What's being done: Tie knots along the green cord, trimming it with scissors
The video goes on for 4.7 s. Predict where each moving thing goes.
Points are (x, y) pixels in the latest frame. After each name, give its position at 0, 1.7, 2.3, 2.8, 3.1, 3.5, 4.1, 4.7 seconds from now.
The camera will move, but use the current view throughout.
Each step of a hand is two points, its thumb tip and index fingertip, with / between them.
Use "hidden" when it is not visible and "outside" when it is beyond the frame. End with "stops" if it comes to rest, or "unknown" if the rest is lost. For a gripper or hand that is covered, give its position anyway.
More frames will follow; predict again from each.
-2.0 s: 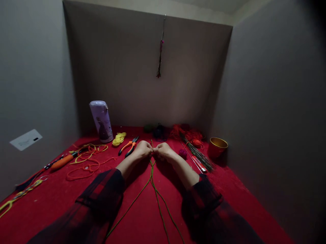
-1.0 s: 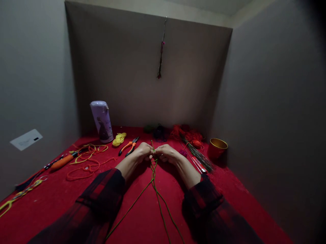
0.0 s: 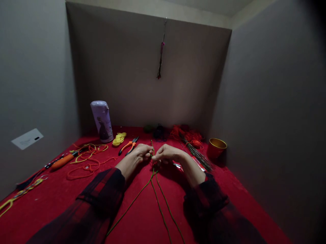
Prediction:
green cord: (154, 171) (144, 162) (151, 166) (152, 166) (155, 172) (156, 172) (151, 167) (154, 168)
left hand: (155, 148)/(152, 151) (144, 153)/(141, 152) (153, 151)/(155, 154) (154, 151)/(153, 154) (154, 148)/(152, 151) (156, 150)/(155, 151) (153, 150)/(153, 153) (154, 158)/(155, 160)
right hand: (153, 158)/(158, 162) (153, 152)/(158, 151) (154, 152)/(158, 152) (155, 153)/(160, 155) (154, 161)/(158, 165) (152, 146)/(153, 151) (154, 148)/(157, 152) (154, 152)/(159, 152)

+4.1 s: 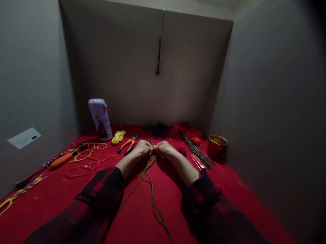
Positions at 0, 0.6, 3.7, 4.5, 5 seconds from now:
green cord: (150, 165) (153, 165) (158, 172) (160, 175) (161, 173)
left hand: (153, 148)/(153, 151) (153, 155)/(154, 158) (154, 148)/(150, 150) stops
right hand: (153, 146)/(156, 150) (153, 150)/(158, 150) (162, 154)/(168, 160) unknown

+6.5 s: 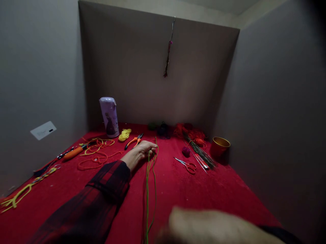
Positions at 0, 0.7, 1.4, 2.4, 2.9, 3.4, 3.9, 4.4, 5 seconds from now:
green cord: (150, 167) (153, 168) (154, 170) (150, 159) (144, 163) (144, 165) (156, 158) stops
left hand: (157, 147)/(154, 147) (157, 148)/(155, 149) (154, 150)/(155, 151) (148, 160)/(139, 164) unknown
right hand: (156, 229)/(163, 237) (154, 142)/(154, 149) (156, 146)/(158, 151) (158, 148)/(163, 149) stops

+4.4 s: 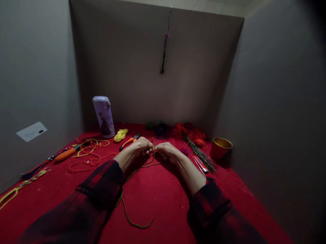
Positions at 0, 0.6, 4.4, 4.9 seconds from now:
green cord: (150, 161) (151, 161) (148, 167) (147, 171)
right hand: (153, 149)/(157, 151) (153, 149)/(158, 151) (154, 150)/(160, 154) (150, 162)/(157, 164)

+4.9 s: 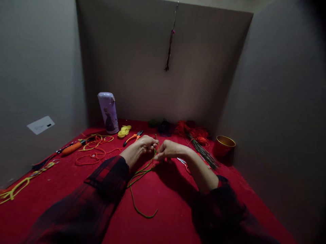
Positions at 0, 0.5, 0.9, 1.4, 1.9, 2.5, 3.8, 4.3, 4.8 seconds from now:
left hand: (159, 143)/(157, 145) (161, 145)/(157, 146) (156, 148)/(156, 149) (156, 151)/(157, 152) (154, 140)/(153, 142) (158, 147)/(155, 148) (158, 146)/(157, 148) (156, 148)/(154, 149) (158, 142)/(156, 144)
right hand: (154, 156)/(161, 159) (156, 142)/(156, 147) (157, 145)/(162, 147) (156, 143)/(158, 148) (157, 146)/(163, 148) (157, 147)/(162, 150) (158, 146)/(160, 147) (153, 147)/(162, 149) unknown

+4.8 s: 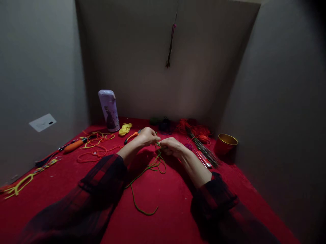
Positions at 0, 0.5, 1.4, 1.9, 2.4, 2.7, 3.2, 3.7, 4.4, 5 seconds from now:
left hand: (159, 139)/(156, 142) (159, 144)/(159, 147) (159, 145)/(157, 145) (159, 142)/(155, 141) (160, 144)/(158, 143) (160, 146)/(159, 146) (160, 144)/(158, 148) (158, 145)/(158, 147) (156, 146)/(157, 146) (155, 148)/(157, 147)

